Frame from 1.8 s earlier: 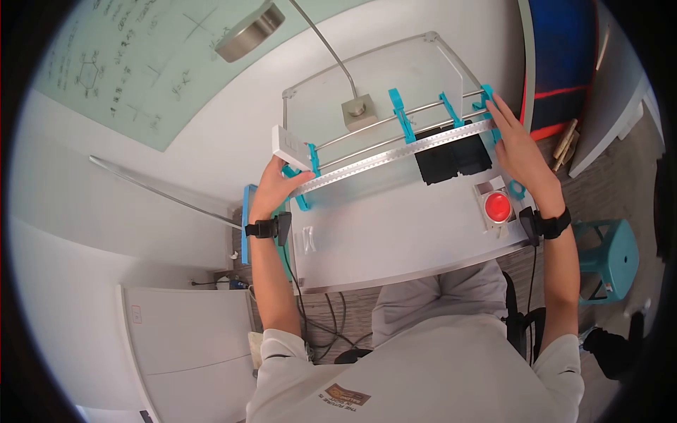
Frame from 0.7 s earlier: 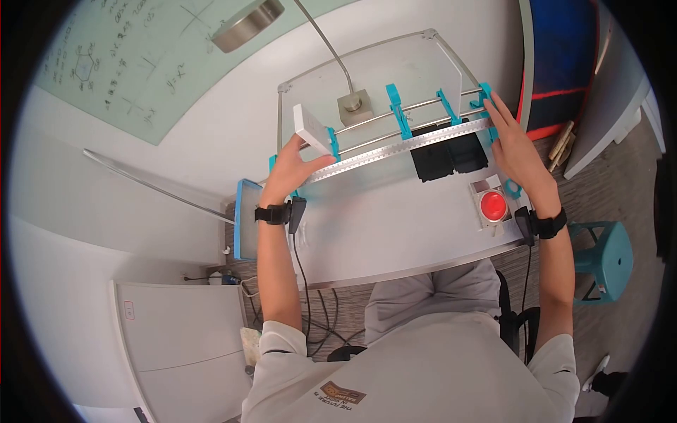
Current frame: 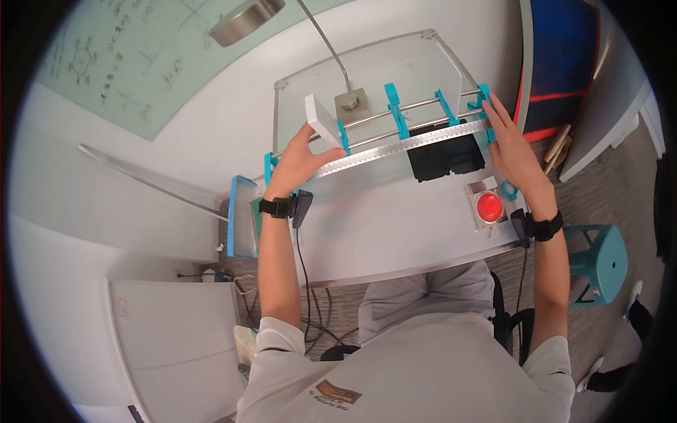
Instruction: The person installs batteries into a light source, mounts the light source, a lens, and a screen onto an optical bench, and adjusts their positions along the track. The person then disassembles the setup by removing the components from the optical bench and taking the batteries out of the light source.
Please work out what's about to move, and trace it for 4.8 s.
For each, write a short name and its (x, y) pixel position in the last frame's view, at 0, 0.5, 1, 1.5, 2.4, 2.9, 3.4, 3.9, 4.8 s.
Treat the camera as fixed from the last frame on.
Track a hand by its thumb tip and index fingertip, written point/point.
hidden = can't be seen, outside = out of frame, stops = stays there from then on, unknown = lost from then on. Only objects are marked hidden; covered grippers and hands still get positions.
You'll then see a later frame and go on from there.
white light source on teal slider: (324, 122) (327, 119) (330, 118) (329, 119) (312, 125) (296, 132) (287, 137) (280, 140) (279, 140)
left hand: (343, 154)/(325, 123) (348, 153)/(330, 119) (349, 152)/(332, 116) (349, 153)/(331, 116) (332, 156)/(316, 128) (316, 161)/(303, 135) (307, 165)/(296, 142) (299, 169)/(288, 145) (236, 161)/(248, 166)

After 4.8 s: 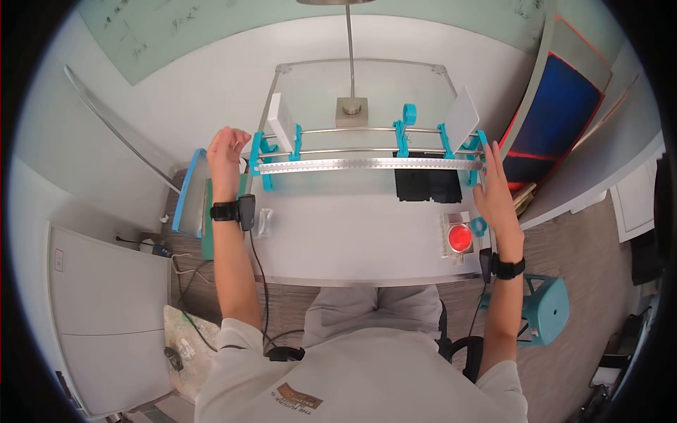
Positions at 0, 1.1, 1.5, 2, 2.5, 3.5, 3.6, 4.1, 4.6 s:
teal lens on slider: (407, 118) (408, 119) (402, 119) (391, 118) (384, 118) (377, 117) stops
left hand: (226, 128)/(237, 138) (217, 138)/(225, 162) (216, 139)/(225, 162) (218, 139)/(224, 162) (217, 138)/(224, 162) (220, 137)/(224, 167) (225, 139)/(227, 169) (313, 161)/(299, 190) (319, 169)/(301, 197)
right hand: (484, 185)/(487, 146) (410, 188)/(401, 150) (405, 191)/(395, 154) (398, 192)/(385, 157) (392, 194)/(378, 158) (399, 189)/(384, 156) (406, 187)/(398, 162) (520, 163)/(520, 191) (505, 166)/(508, 191)

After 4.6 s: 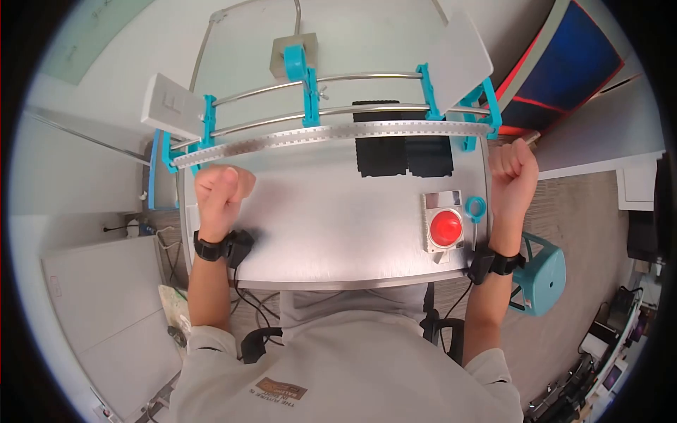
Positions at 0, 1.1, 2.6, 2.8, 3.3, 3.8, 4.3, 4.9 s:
red candle: (446, 227) (406, 236) (312, 240) (310, 241) (306, 243) (309, 240) stops
round mirror in clear plastic bag: (443, 221) (443, 221) (442, 225) (431, 223) (418, 229) (414, 228) stops
left hand: (226, 169)/(220, 201) (261, 170)/(247, 198) (302, 256)/(323, 226) (301, 254)/(317, 231) (299, 256)/(310, 235) (302, 253)/(312, 232) stops
right hand: (521, 140)/(519, 175) (407, 246)/(413, 222) (426, 244)/(466, 221) (421, 246)/(460, 215) (423, 236)/(437, 212) (414, 237)/(432, 202) (413, 238)/(424, 200) (413, 239)/(423, 200)

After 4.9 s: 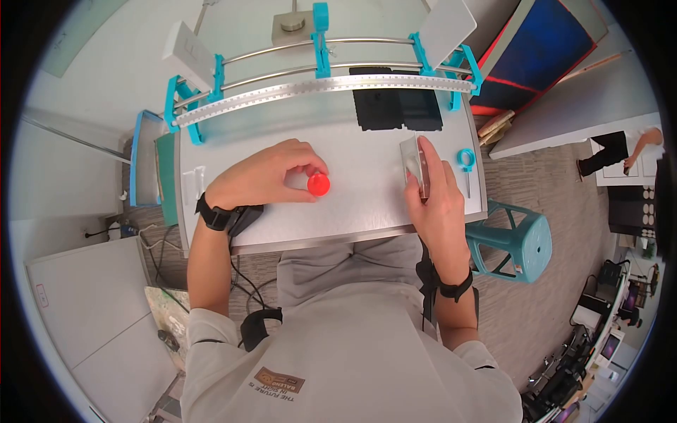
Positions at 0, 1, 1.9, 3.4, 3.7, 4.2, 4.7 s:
teal ring lens with metal stem: (465, 159) (464, 159) (385, 205) (362, 192) (363, 191) (371, 182) (382, 182)
right hand: (417, 181)/(425, 139) (469, 185)/(475, 186) (400, 237)/(388, 239) (373, 230)/(368, 222) (375, 228)/(371, 223) (375, 221)/(363, 217) (369, 233)/(364, 220)

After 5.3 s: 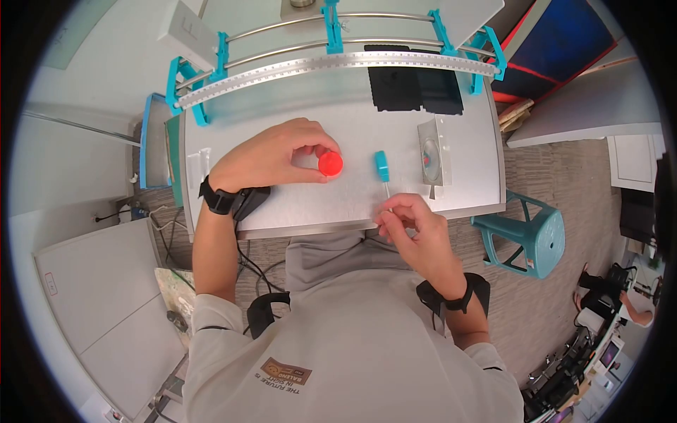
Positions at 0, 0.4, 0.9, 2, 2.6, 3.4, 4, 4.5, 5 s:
teal ring lens with metal stem: (382, 165) (361, 180) (361, 174) (388, 161) stops
left hand: (325, 178)/(332, 156) (326, 179)/(333, 157) (325, 180)/(333, 156) (323, 185)/(334, 157) (322, 185)/(333, 156) (301, 117)/(275, 128) (303, 112)/(272, 124) (297, 103)/(275, 124) (270, 97)/(254, 128)
right hand: (384, 218)/(383, 207) (395, 216)/(395, 205) (393, 211)/(398, 208) (397, 207)/(383, 218) (397, 205)/(385, 219) stops

